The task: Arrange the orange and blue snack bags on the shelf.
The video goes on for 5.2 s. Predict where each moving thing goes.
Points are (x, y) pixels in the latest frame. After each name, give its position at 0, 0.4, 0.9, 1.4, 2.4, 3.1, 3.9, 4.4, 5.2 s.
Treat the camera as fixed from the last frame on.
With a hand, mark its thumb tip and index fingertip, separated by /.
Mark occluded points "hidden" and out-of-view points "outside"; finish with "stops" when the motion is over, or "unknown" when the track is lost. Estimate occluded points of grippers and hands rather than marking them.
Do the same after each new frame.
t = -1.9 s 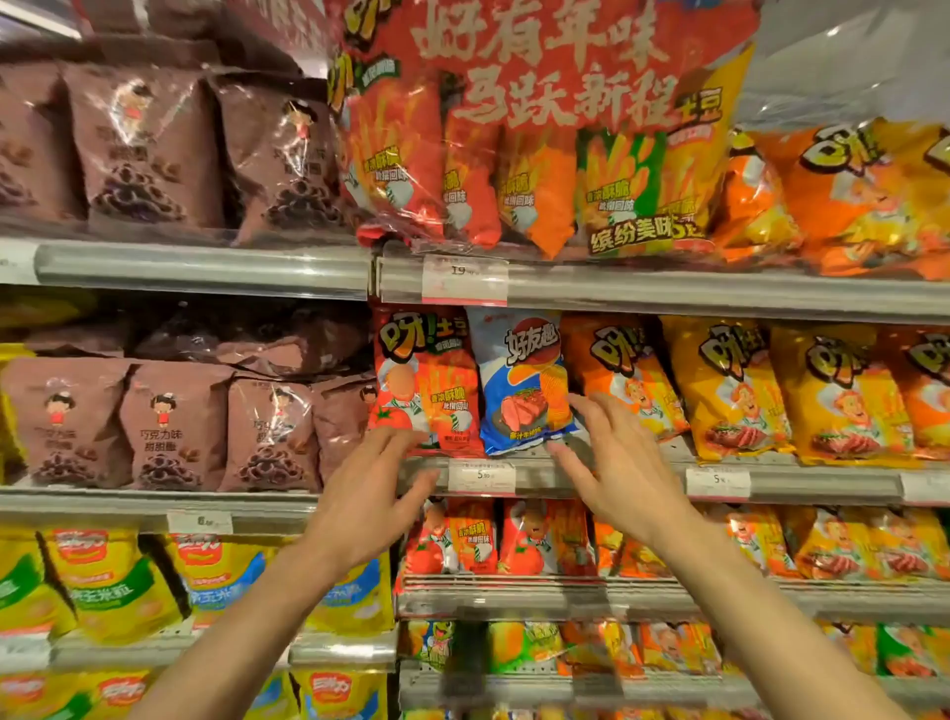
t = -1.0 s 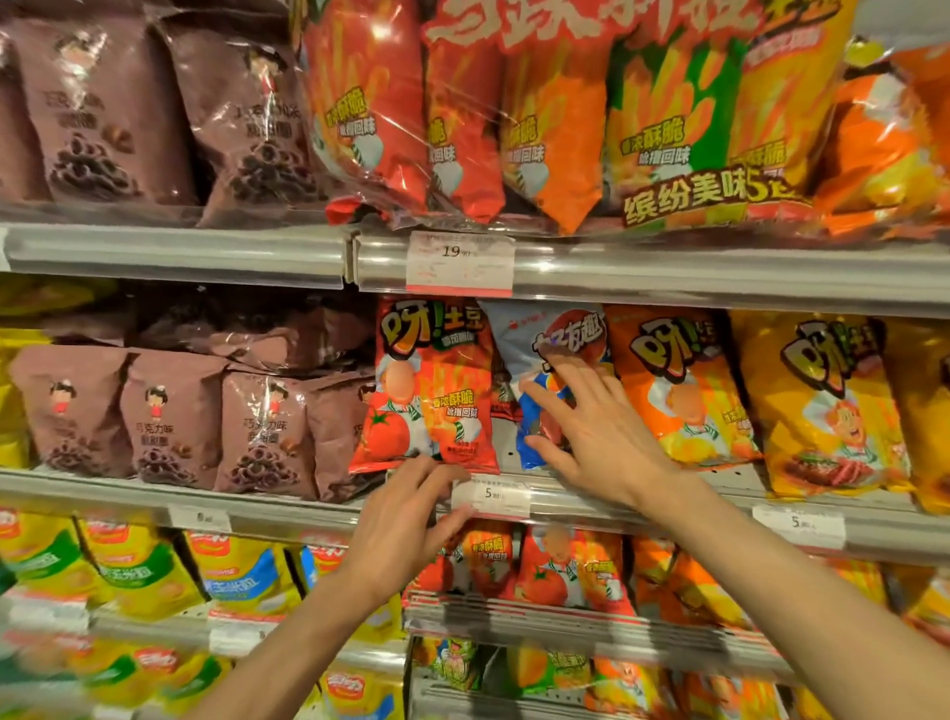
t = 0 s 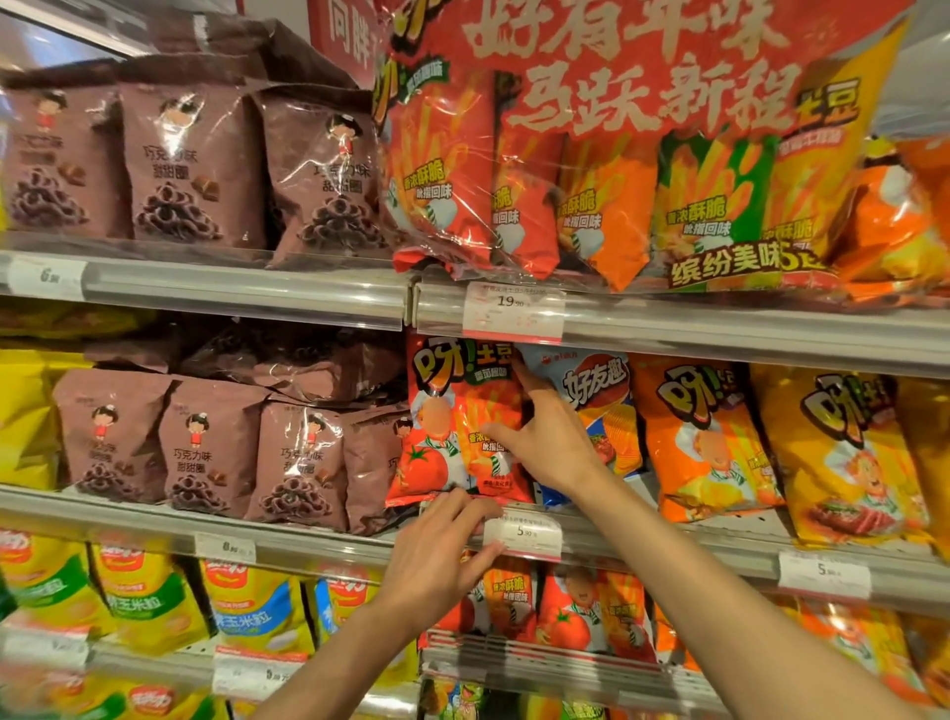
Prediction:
left hand: (505, 545)/(500, 516) (505, 545)/(500, 515) (521, 544)/(517, 519) (519, 542)/(517, 516) (520, 543)/(518, 519) (515, 559)/(513, 517) (783, 657)/(756, 599) (802, 588)/(785, 551) (804, 590)/(786, 546)
right hand: (483, 423)/(511, 384) (496, 425)/(517, 386) (614, 430)/(619, 412) (569, 414)/(610, 416) (578, 469)/(598, 424) (598, 548)/(615, 494) outside (901, 601)/(890, 566) (831, 472)/(808, 443)

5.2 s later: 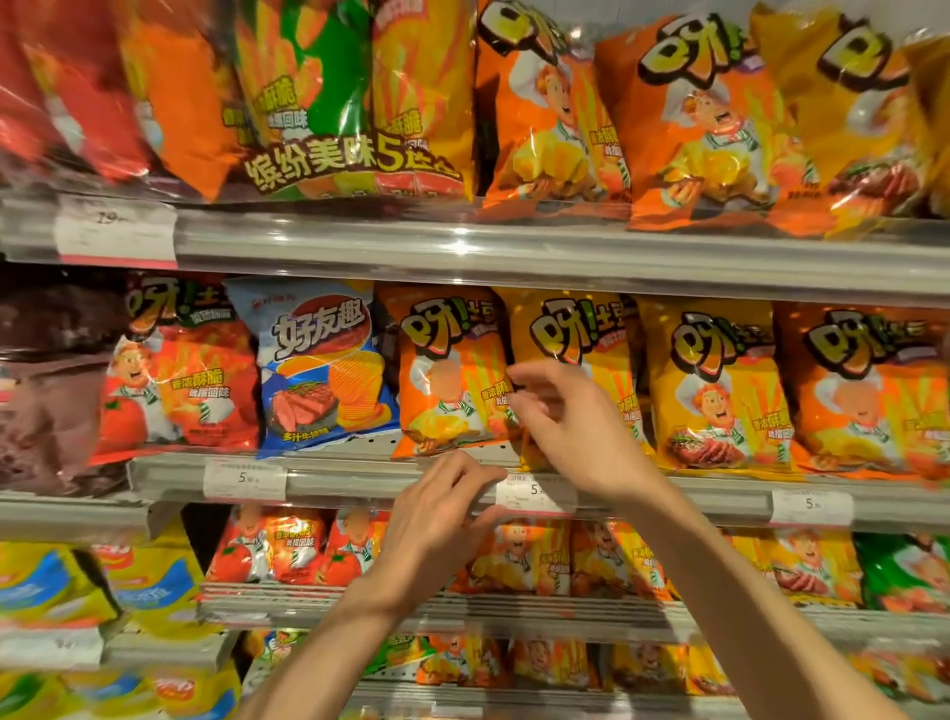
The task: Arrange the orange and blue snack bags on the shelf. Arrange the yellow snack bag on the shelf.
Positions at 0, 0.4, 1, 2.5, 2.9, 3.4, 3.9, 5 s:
left hand: (505, 511)/(502, 471) (500, 506)/(503, 470) (499, 514)/(501, 474) (525, 511)/(526, 477) (523, 515)/(525, 479) (520, 515)/(524, 484) (516, 559)/(514, 512) (793, 521)/(779, 489)
right hand: (513, 395)/(508, 368) (472, 354)/(484, 332) (468, 357)/(501, 308) (586, 369)/(645, 318) (594, 371)/(651, 332) (598, 411)/(655, 361) (631, 580)/(664, 518) (889, 526)/(883, 500)

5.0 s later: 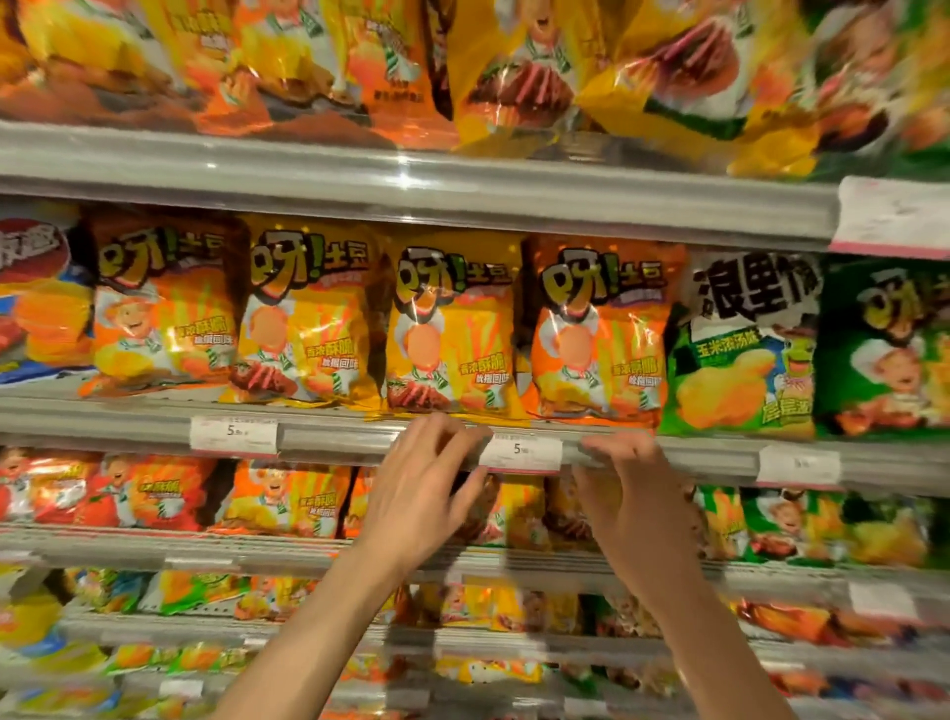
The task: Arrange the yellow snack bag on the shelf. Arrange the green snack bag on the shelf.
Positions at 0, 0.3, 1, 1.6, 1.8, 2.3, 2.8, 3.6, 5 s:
left hand: (483, 465)/(481, 434) (484, 462)/(480, 430) (480, 466)/(482, 431) (480, 469)/(483, 431) (481, 470)/(482, 433) (500, 461)/(499, 436) (503, 464)/(502, 438) (501, 465)/(501, 440) (553, 575)/(526, 526)
right hand: (580, 471)/(587, 447) (549, 464)/(549, 434) (467, 315)/(492, 252) (466, 309)/(504, 252) (494, 320)/(517, 258) (635, 343)/(668, 295) (605, 341)/(641, 272) (614, 344)/(662, 286) (707, 583)/(716, 533)

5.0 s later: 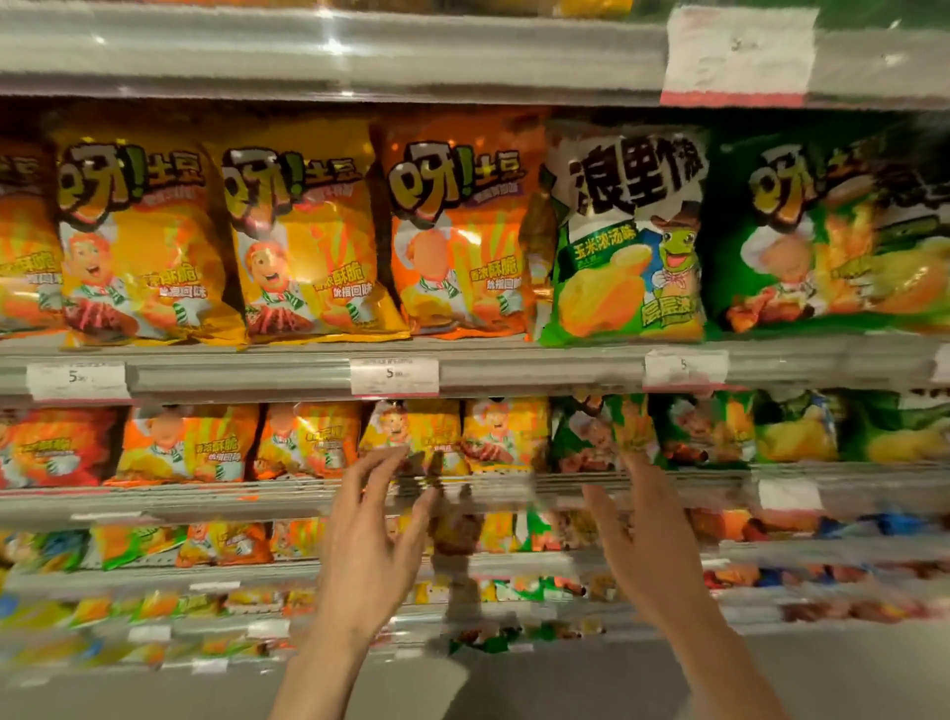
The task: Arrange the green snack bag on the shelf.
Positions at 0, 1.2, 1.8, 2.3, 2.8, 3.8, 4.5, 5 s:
green potato-stick bag: (797, 235) (797, 235) (797, 235) (797, 235) (797, 235) (771, 244) (774, 236) (774, 236)
left hand: (432, 493)/(409, 449) (669, 380)/(656, 352) (675, 379)/(661, 349) (670, 381)/(660, 348) (676, 381)/(663, 350) (696, 380)/(682, 352) (704, 388)/(687, 352) (707, 430)/(682, 382)
right hand: (589, 488)/(609, 441) (741, 370)/(733, 344) (700, 252)/(725, 160) (656, 267)/(692, 153) (706, 247)/(732, 156) (790, 248)/(850, 166) (805, 334)/(852, 272) (800, 438)/(808, 382)

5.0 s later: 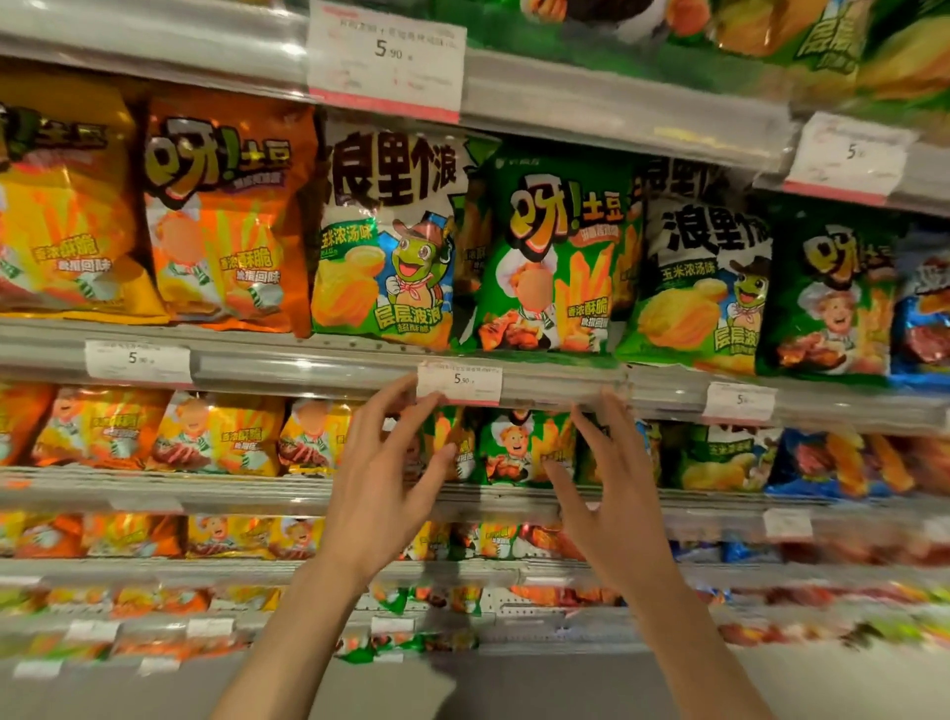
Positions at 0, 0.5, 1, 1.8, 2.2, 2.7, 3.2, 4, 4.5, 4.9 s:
green potato-stick bag: (831, 294) (831, 294) (831, 294) (831, 294) (831, 294) (813, 302) (805, 301) (811, 298) (819, 298) (819, 298)
left hand: (449, 447)/(439, 397) (615, 486)/(595, 443) (739, 431)/(735, 393) (724, 418)/(723, 387) (731, 416)/(725, 387) (736, 418)/(731, 388) (742, 414)/(735, 387) (741, 415)/(734, 387) (747, 415)/(734, 386) (747, 431)/(725, 387)
right hand: (550, 463)/(571, 408) (751, 491)/(756, 444) (854, 434)/(845, 402) (731, 300)/(752, 222) (726, 304)/(749, 221) (863, 291)/(874, 255) (870, 323)/(899, 250) (860, 318)/(906, 256) (809, 429)/(828, 380) (802, 441)/(832, 381)

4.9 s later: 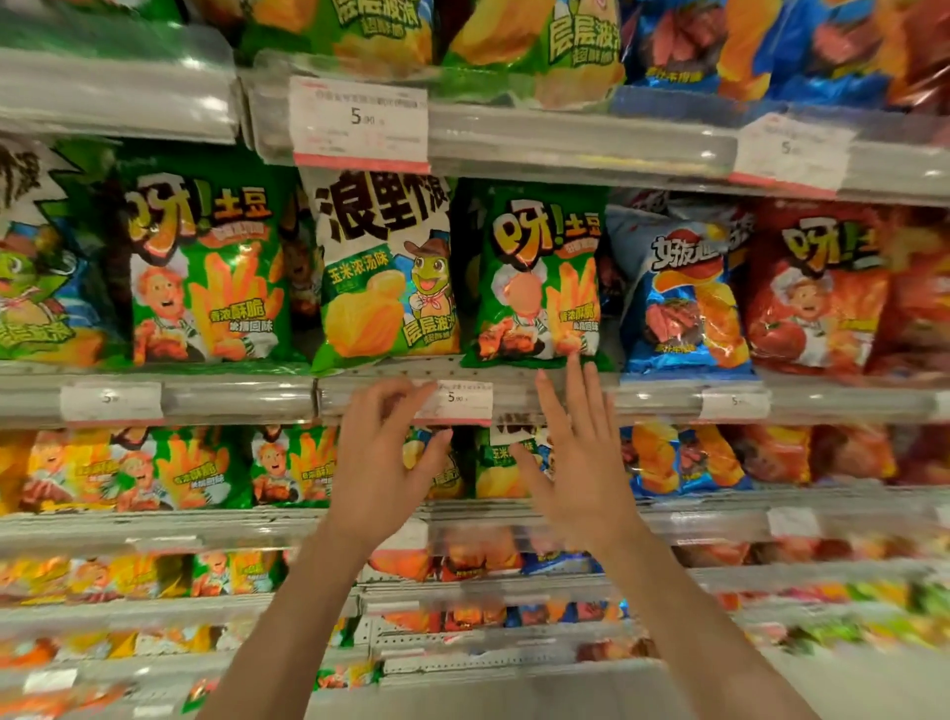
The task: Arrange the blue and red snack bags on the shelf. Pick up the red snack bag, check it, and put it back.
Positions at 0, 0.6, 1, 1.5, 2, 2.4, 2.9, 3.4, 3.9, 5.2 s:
blue steak chip bag: (683, 292) (683, 292) (683, 292) (683, 292) (696, 294) (685, 291) (703, 293) stops
red tomato potato-stick bag: (816, 288) (816, 288) (816, 288) (816, 288) (816, 288) (816, 288) (789, 299) (767, 294) (759, 297) (775, 296)
left hand: (443, 431)/(428, 385) (555, 484)/(526, 435) (726, 430)/(719, 394) (726, 414)/(718, 386) (728, 416)/(718, 386) (726, 416)/(715, 386) (734, 413)/(718, 392) (738, 412)/(723, 390) (737, 412)/(722, 389) (816, 298)/(790, 247)
right hand: (517, 437)/(547, 370) (676, 470)/(689, 422) (832, 420)/(830, 386) (775, 321)/(789, 270) (705, 324)/(730, 231) (685, 322)/(715, 233) (856, 291)/(884, 256) (829, 301)/(874, 229) (814, 304)/(842, 232) (897, 322)/(901, 288)

